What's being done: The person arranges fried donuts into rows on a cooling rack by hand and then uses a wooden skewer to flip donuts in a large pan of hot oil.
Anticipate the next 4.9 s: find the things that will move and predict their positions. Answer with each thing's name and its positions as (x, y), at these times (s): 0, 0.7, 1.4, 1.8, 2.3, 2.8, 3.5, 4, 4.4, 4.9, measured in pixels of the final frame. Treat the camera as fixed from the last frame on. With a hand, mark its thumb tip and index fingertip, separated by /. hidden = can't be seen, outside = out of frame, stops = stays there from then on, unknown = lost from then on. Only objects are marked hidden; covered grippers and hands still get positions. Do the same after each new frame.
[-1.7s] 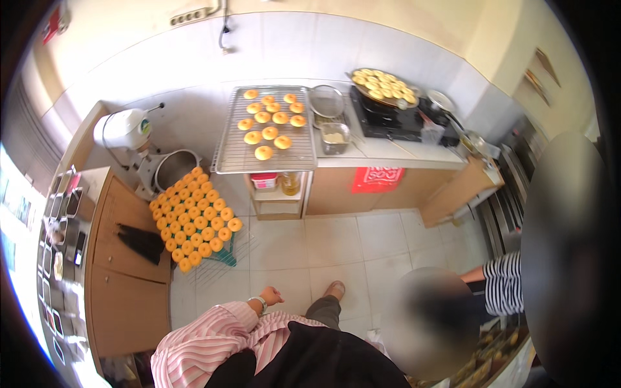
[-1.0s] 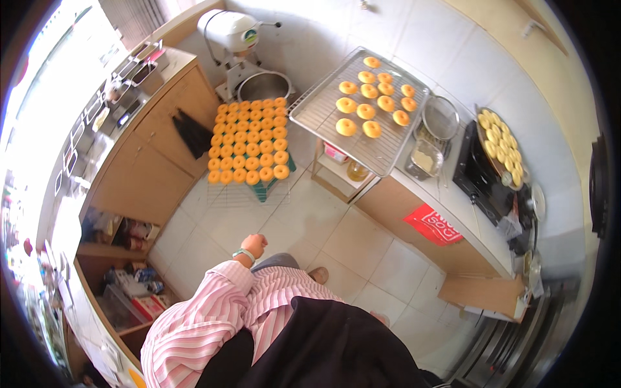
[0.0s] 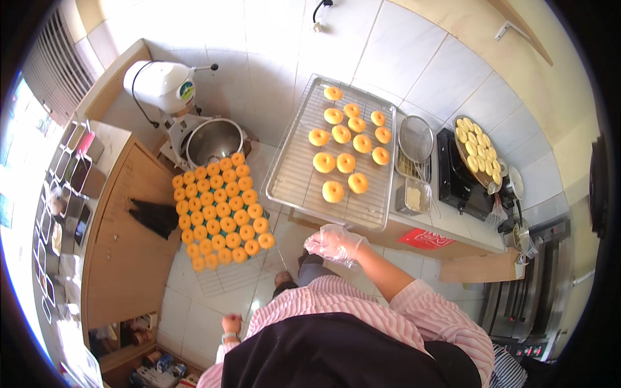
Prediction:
golden fried donut: (333, 93) (332, 92) (312, 83) stops
golden fried donut: (351, 110) (351, 110) (351, 110) (351, 110) (339, 94) (331, 90) stops
golden fried donut: (377, 118) (377, 118) (377, 118) (377, 118) (377, 118) (366, 110) (350, 99) (346, 95) stops
golden fried donut: (357, 124) (357, 124) (357, 124) (357, 124) (357, 124) (357, 124) (357, 124) (356, 127) (360, 113) (361, 106)
left hand: (239, 316)/(239, 319) (242, 304)/(241, 305) (247, 308)/(246, 309) (247, 300)/(248, 301) (242, 294)/(242, 295) (243, 295)/(243, 296) (240, 290)/(240, 291) (244, 291)/(244, 292) (241, 289)/(241, 290) (242, 294)/(241, 295)
right hand: (313, 249)/(312, 245) (328, 96)/(342, 89) (308, 88)/(318, 80) (343, 95)/(351, 94) (337, 99)/(344, 86) (351, 91)/(360, 86) (348, 104)/(358, 97) (359, 128)/(364, 117) (360, 119)/(368, 107) (366, 116)/(371, 104)

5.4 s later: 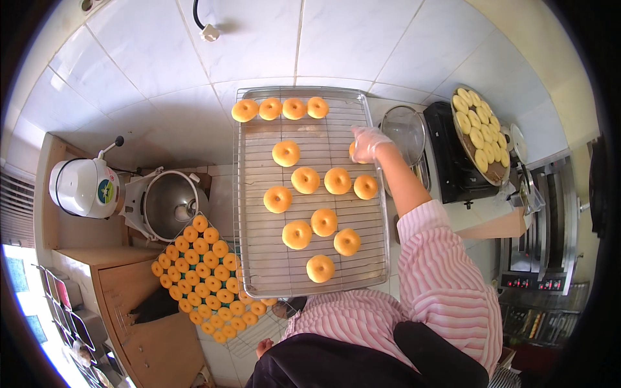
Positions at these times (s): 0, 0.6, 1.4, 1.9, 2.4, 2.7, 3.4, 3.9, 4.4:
golden fried donut: (356, 150) (338, 110) stops
golden fried donut: (285, 153) (285, 153) (315, 127) (360, 113) (357, 113) (357, 113) (358, 115) (356, 116) (332, 137)
right hand: (359, 155)/(357, 133) (336, 118)/(346, 109) (315, 132)/(322, 116) (365, 121)/(368, 110) (357, 127)/(355, 101) (347, 124)/(345, 100) (350, 102)/(356, 86) (355, 127)/(360, 111) (356, 176)/(359, 154)

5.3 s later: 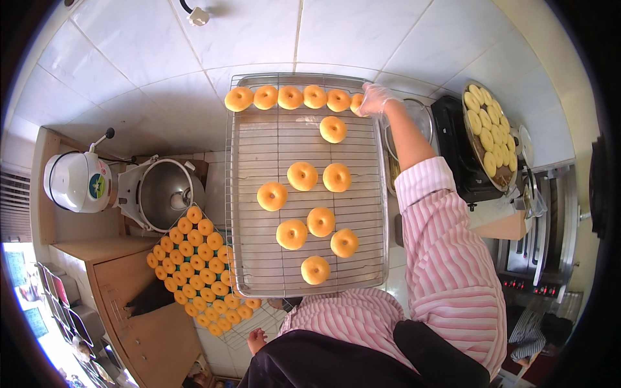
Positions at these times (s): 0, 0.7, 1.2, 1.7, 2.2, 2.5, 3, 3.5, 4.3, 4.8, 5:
golden fried donut: (333, 129) (305, 122) (237, 124) stops
golden fried donut: (302, 176) (302, 176) (302, 176) (295, 170) (268, 123) stops
golden fried donut: (337, 178) (337, 178) (337, 178) (337, 178) (337, 178) (337, 178) (299, 128) (292, 122) stops
golden fried donut: (272, 196) (272, 196) (272, 196) (272, 196) (272, 196) (272, 196) (272, 196) (272, 196) (315, 153) (321, 122) (319, 121)
right hand: (364, 111)/(366, 88) (304, 136)/(309, 107) (240, 128)/(261, 109) (297, 181)/(291, 149) (280, 137)/(287, 110) (309, 139)/(319, 114) (293, 141)/(301, 107) (300, 164)/(304, 138) (316, 164)/(328, 132) (320, 129)/(340, 104) (323, 134)/(341, 110)

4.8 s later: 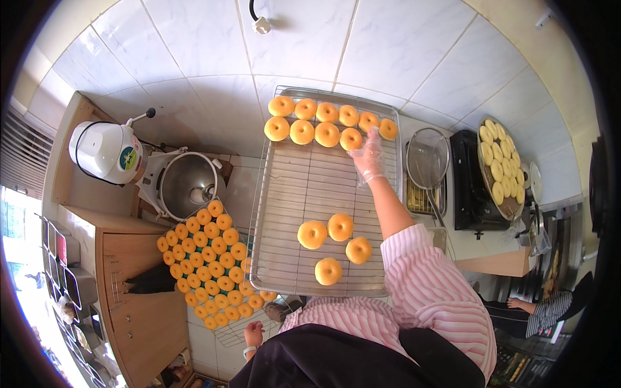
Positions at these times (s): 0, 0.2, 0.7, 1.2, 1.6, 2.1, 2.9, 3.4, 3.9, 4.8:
golden fried donut: (341, 227) (341, 227) (339, 226) (367, 141) stops
golden fried donut: (311, 235) (311, 235) (311, 235) (311, 235) (311, 235) (309, 233) (374, 169) (389, 148) stops
golden fried donut: (359, 250) (359, 250) (359, 250) (359, 250) (359, 250) (359, 250) (359, 250) (359, 250) (359, 250) (347, 226)
right hand: (349, 146)/(369, 126) (351, 151)/(369, 132) (338, 237)/(333, 205) (365, 150)/(382, 124) (367, 150)/(385, 133) (309, 243)/(307, 209) (373, 175)/(392, 148) (387, 152)/(400, 131) (388, 176)/(392, 176) (343, 241)/(346, 210)

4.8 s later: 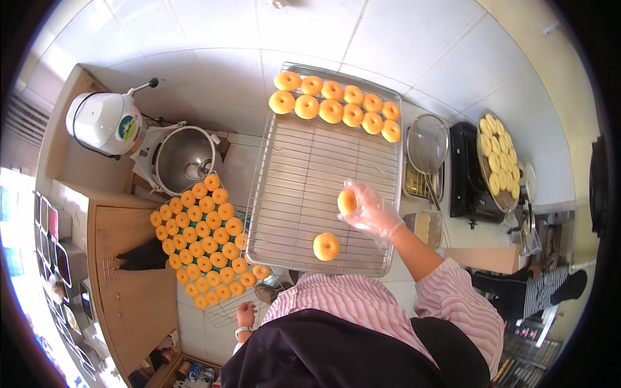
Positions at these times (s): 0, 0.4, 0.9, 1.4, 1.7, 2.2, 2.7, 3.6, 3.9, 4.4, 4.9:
golden fried donut: (347, 202) (276, 128) stops
golden fried donut: (326, 246) (326, 246) (326, 246) (325, 249) (317, 190) (303, 134) stops
left hand: (251, 303)/(252, 302) (254, 315)/(256, 313) (255, 313)/(256, 312) (253, 310)/(254, 309) (249, 303)/(250, 302) (258, 317)/(259, 316) (254, 312)/(255, 310) (243, 300)/(243, 299) (246, 320)/(246, 319) (248, 330)/(249, 329) (249, 341)/(248, 340)
right hand: (343, 216)/(347, 186) (276, 138)/(290, 121) (279, 151)/(282, 140) (330, 259)/(317, 234) (321, 205)/(319, 176) (308, 151)/(319, 132) (311, 144)/(319, 127) (424, 236)/(373, 213) (440, 306)/(388, 290) (435, 357)/(393, 345) (433, 342)/(401, 325)

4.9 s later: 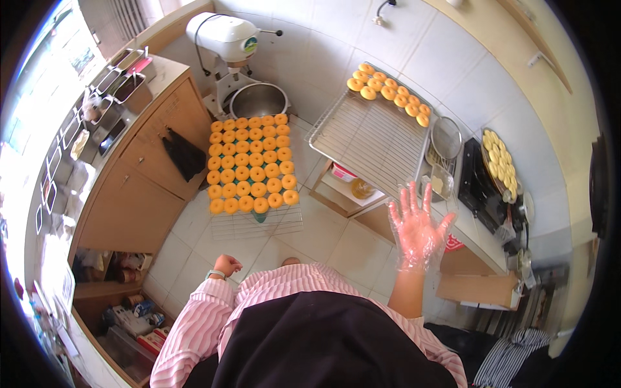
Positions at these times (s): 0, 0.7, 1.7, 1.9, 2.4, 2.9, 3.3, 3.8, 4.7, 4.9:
wooden skewer: hidden hidden (484, 232) (484, 232) (471, 229) (473, 239) (443, 243) (396, 293) (302, 357) (301, 358)
left hand: (242, 266)/(240, 266) (281, 242)/(280, 245) (278, 252)/(278, 252) (299, 248)/(298, 249) (373, 230)/(368, 231) (390, 238)/(386, 241) (445, 256)/(440, 267) (325, 296)/(332, 296) (307, 350)/(315, 349) (306, 351)/(314, 350)
right hand: (457, 213)/(429, 185) (472, 317)/(471, 298) (484, 261)/(481, 258) (490, 257)/(487, 253) (476, 241)/(475, 241) (470, 252)/(469, 255) (450, 268)/(448, 268) (474, 214)/(475, 220) (475, 211)/(480, 212) (474, 211)/(480, 212)

